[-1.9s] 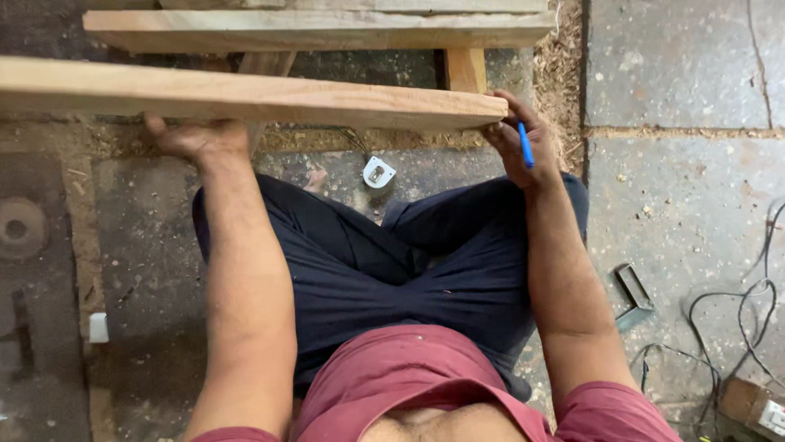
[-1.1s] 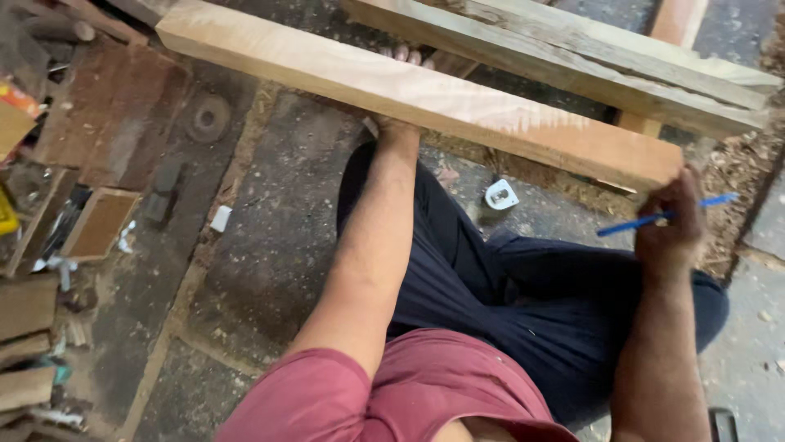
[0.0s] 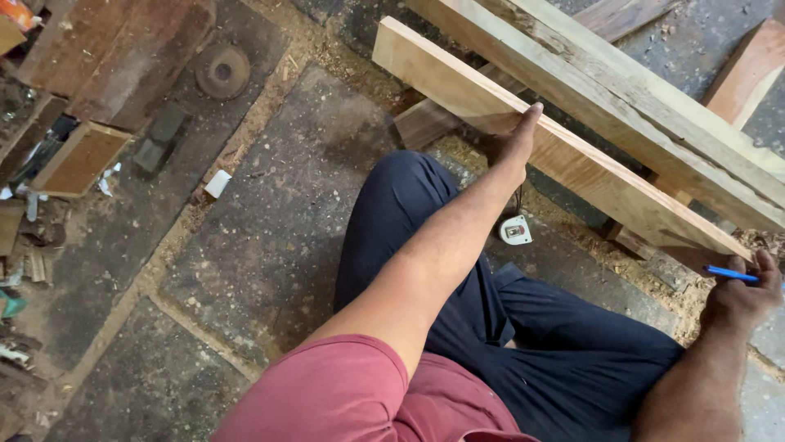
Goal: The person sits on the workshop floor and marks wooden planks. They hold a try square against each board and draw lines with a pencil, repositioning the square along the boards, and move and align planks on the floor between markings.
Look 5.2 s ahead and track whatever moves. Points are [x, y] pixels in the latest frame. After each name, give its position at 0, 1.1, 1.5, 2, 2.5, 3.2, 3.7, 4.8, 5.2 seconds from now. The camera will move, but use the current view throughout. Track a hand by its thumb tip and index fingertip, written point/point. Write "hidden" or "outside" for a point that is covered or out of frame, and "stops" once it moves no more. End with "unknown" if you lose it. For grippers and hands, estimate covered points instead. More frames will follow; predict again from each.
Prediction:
reddish-tan wooden plank: [552, 150] [576, 143] [572, 133] [594, 130] [599, 142] [594, 146] [596, 148] [574, 118] [574, 118]
blue pencil: [734, 274] outside [737, 279] [734, 264] [719, 259] [690, 244] [692, 245] outside outside
left hand: [545, 98]/[491, 113] [521, 124]/[546, 110] [544, 104]/[544, 103] [548, 97]/[532, 97] [540, 103]/[517, 98] [538, 100]/[512, 94] [540, 102]/[511, 95] [562, 285]/[571, 278] [556, 286]/[571, 271]
right hand: [735, 244]/[768, 231] outside [755, 262]/[782, 255] [749, 255]/[776, 251] [721, 257]/[757, 246] [692, 242]/[721, 239] [693, 245]/[722, 241] outside outside

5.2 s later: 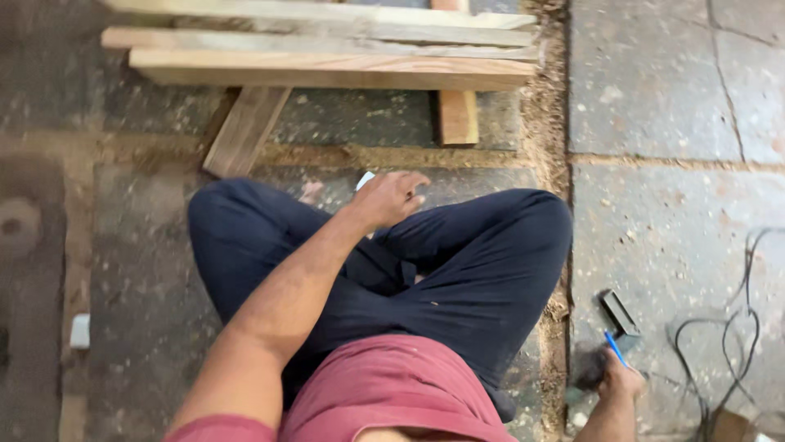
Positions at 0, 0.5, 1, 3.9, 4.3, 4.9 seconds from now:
blue pencil: [616, 350] [652, 244] [483, 112] [535, 49] [521, 49] [499, 48]
dark metal try square: [626, 334] [656, 179] [482, 30] [474, 58] [474, 61] [472, 65]
left hand: [422, 201]/[426, 183] [441, 146]/[451, 136] [434, 21]/outside [459, 66]/outside unknown
right hand: [604, 338]/[611, 357] [622, 237]/[658, 231] [470, 111]/[491, 91] [516, 31]/[510, 48] unknown

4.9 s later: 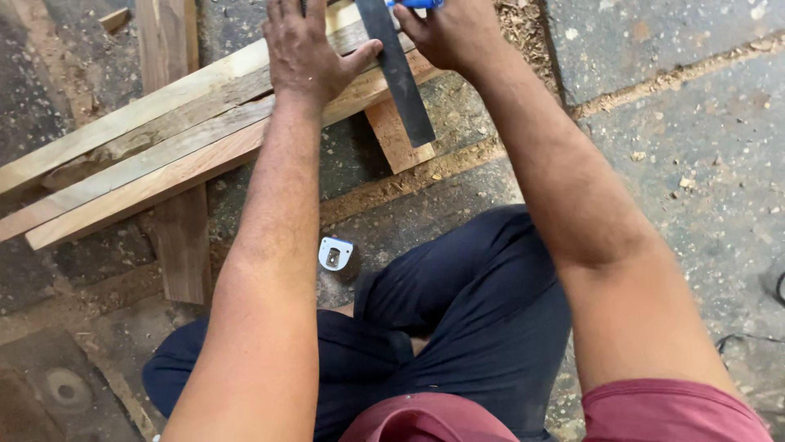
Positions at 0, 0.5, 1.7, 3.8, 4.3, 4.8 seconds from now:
blue pencil: [417, 2] [434, 67] hidden hidden [451, 35] [418, 75]
right hand: [404, 13]/[410, 6] [416, 59]/[420, 56] unknown

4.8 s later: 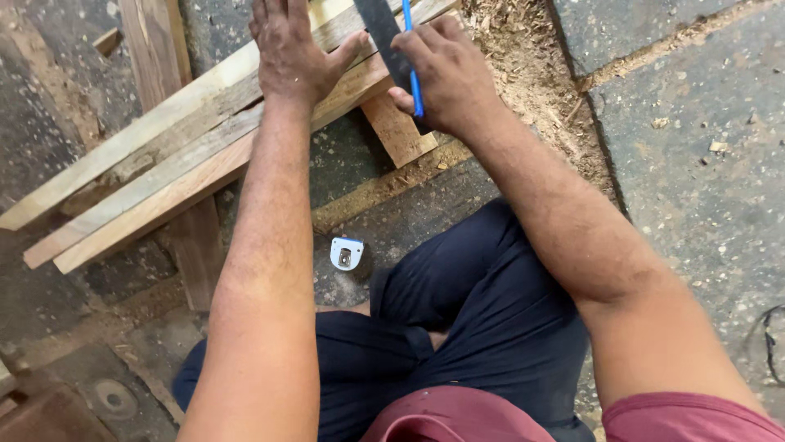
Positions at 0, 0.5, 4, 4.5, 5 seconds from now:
blue pencil: [412, 59] [404, 55] [428, 58] [456, 73] [487, 89]
dark metal try square: [385, 34] [373, 9] [391, 66] [395, 64] [398, 65]
left hand: [357, 45]/outside [356, 40]/outside [367, 38]/[312, 4] [374, 40]/[322, 9] [375, 39]/outside
right hand: [395, 94]/[403, 42] [394, 94]/[397, 47] [409, 62]/[413, 52] unknown

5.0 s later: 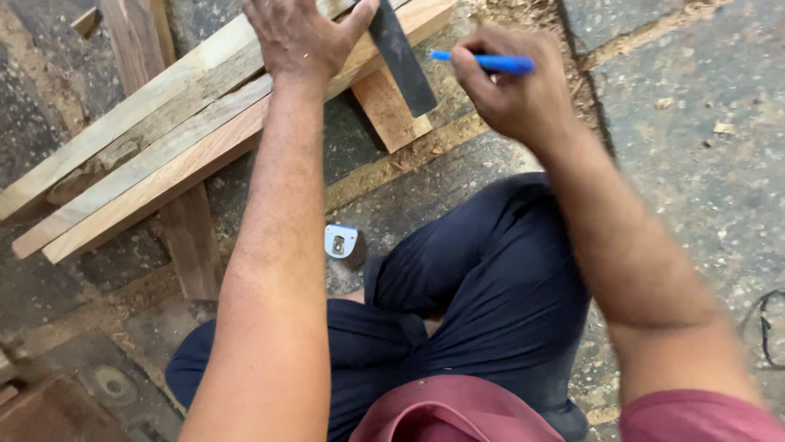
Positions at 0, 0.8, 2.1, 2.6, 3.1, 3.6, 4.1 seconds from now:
blue pencil: [486, 61] [444, 63] hidden hidden outside [482, 1] [478, 46]
dark metal try square: [392, 39] outside [411, 11] [418, 17] [418, 22] stops
left hand: [368, 11]/outside outside outside stops
right hand: [453, 57]/[462, 61] [428, 97]/[438, 60] unknown

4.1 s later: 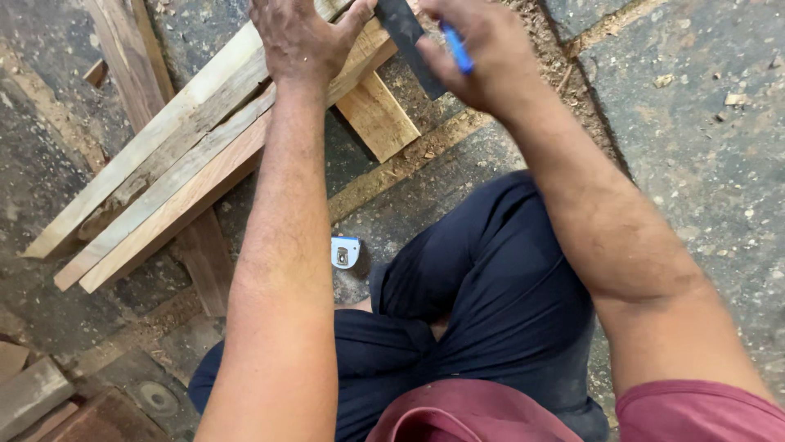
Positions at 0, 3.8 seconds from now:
blue pencil: [455, 47] [438, 40]
dark metal try square: [402, 29] [403, 13]
right hand: [427, 44]/[433, 19] [419, 74]/[431, 29]

